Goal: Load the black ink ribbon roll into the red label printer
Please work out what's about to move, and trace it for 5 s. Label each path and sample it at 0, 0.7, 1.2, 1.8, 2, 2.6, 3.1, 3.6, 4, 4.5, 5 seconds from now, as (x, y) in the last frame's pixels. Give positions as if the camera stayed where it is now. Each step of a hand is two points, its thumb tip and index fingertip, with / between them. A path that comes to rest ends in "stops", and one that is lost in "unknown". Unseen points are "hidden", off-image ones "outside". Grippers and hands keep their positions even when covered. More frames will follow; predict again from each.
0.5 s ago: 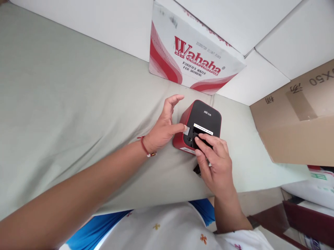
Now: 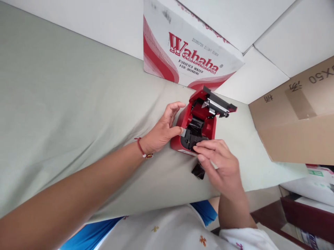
black ink ribbon roll: (196, 127) (201, 124) (203, 122) (225, 151) (219, 158) (212, 172) stops
black ink ribbon roll: (199, 170) (199, 170) (199, 170) (199, 170) (199, 170) (228, 166) (201, 123) (192, 130) (196, 128) (195, 127) (201, 140)
left hand: (184, 131)/(185, 107) (184, 130)/(185, 114) (184, 131)/(185, 115) (183, 129)/(185, 115) (184, 129)/(184, 115) (184, 129)/(184, 116) (184, 129)/(184, 115) (182, 127)/(184, 115) (195, 154)/(200, 153) (193, 153)/(199, 155) (198, 153)/(209, 155)
right hand: (201, 152)/(194, 147) (200, 125)/(199, 120) (202, 121)/(204, 115) (228, 145)/(228, 142) (220, 144)/(220, 141) (234, 165)/(227, 156) (200, 123)/(199, 116) (201, 149)/(196, 145) (205, 155)/(198, 151) (245, 101)/(235, 94) (217, 127)/(208, 117)

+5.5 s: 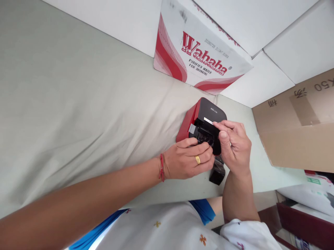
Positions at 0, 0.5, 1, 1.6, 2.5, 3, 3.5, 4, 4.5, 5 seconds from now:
left hand: (209, 157)/(211, 160) (207, 156)/(219, 155) (206, 153)/(214, 150) (211, 156)/(218, 152) (207, 153)/(216, 145) (209, 155)/(208, 157) (208, 155)/(208, 158) (205, 156)/(211, 158) (195, 133)/(196, 111) (192, 129)/(197, 107)
right hand: (220, 132)/(211, 123) (220, 133)/(209, 126) (220, 134)/(210, 126) (220, 137)/(209, 129) (231, 141)/(220, 130) (232, 139)/(221, 127) (216, 139)/(206, 130) (210, 150)/(204, 140) (205, 160)/(201, 149) (206, 158)/(201, 149)

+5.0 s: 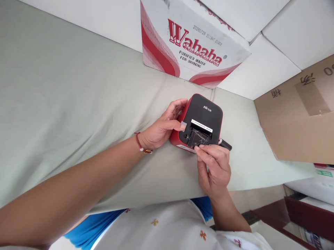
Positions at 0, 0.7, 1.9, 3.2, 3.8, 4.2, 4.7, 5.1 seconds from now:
black ink ribbon roll: (225, 145) (225, 145) (225, 145) (225, 145) (231, 154) (204, 116) (202, 113) (204, 112)
black ink ribbon roll: (198, 138) (198, 138) (203, 123) (226, 145) (201, 166) stops
left hand: (185, 126)/(190, 103) (186, 127)/(184, 104) (187, 125)/(185, 110) stops
right hand: (201, 156)/(193, 147) (202, 154)/(193, 149) (204, 125)/(200, 121) (221, 146)/(222, 139) (232, 159)/(226, 148) (204, 120)/(200, 109) (208, 124)/(203, 120) (211, 121)/(202, 108)

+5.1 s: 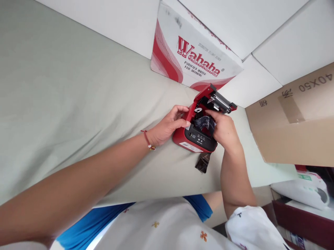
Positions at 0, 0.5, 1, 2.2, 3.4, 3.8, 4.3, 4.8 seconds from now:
black ink ribbon roll: (202, 115) (202, 116) (202, 121) (216, 125) (196, 126) (198, 124) (198, 126) (199, 135)
left hand: (190, 125)/(187, 113) (190, 125)/(187, 112) (189, 124)/(187, 112) (189, 124)/(187, 112) (186, 123)/(186, 116) (196, 146)/(200, 148) stops
right hand: (209, 123)/(201, 112) (208, 125)/(199, 115) (203, 125)/(199, 118) (218, 129)/(213, 126) (202, 148)/(197, 143) (207, 145)/(202, 139) (228, 103)/(219, 98) (208, 135)/(201, 127)

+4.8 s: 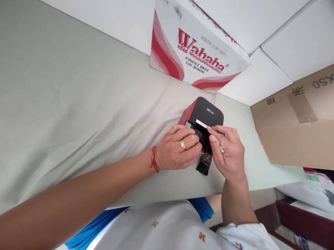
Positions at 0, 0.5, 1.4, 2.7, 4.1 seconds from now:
black ink ribbon roll: (201, 138) (202, 137) (201, 137) (204, 125) (232, 135)
left hand: (196, 148)/(200, 151) (195, 147)/(201, 146) (184, 124)/(183, 105) (188, 127)/(188, 113) (188, 126)/(188, 114)
right hand: (211, 137)/(203, 129) (209, 135)/(202, 132) (199, 158)/(192, 151) (203, 125)/(202, 120) (238, 130)/(230, 129)

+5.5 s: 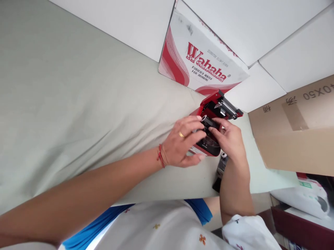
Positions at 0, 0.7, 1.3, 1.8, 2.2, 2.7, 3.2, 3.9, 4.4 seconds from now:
black ink ribbon roll: (210, 124) (203, 128) (205, 138) (205, 138) (204, 144) (204, 141) (204, 141) (206, 132) (234, 127)
left hand: (204, 156)/(204, 140) (203, 151)/(213, 149) (209, 155)/(207, 159) (209, 154)/(208, 159) (200, 145)/(206, 140) (194, 129)/(192, 116) (193, 130)/(194, 106) (195, 130)/(194, 115) (195, 127)/(193, 116)
right hand: (210, 127)/(209, 121) (245, 111)/(239, 107) (229, 132)/(221, 122) (215, 136)/(207, 138) (209, 149)/(204, 144) (202, 162)/(197, 159) (203, 159)/(197, 157) (216, 132)/(207, 128) (294, 136)/(292, 132)

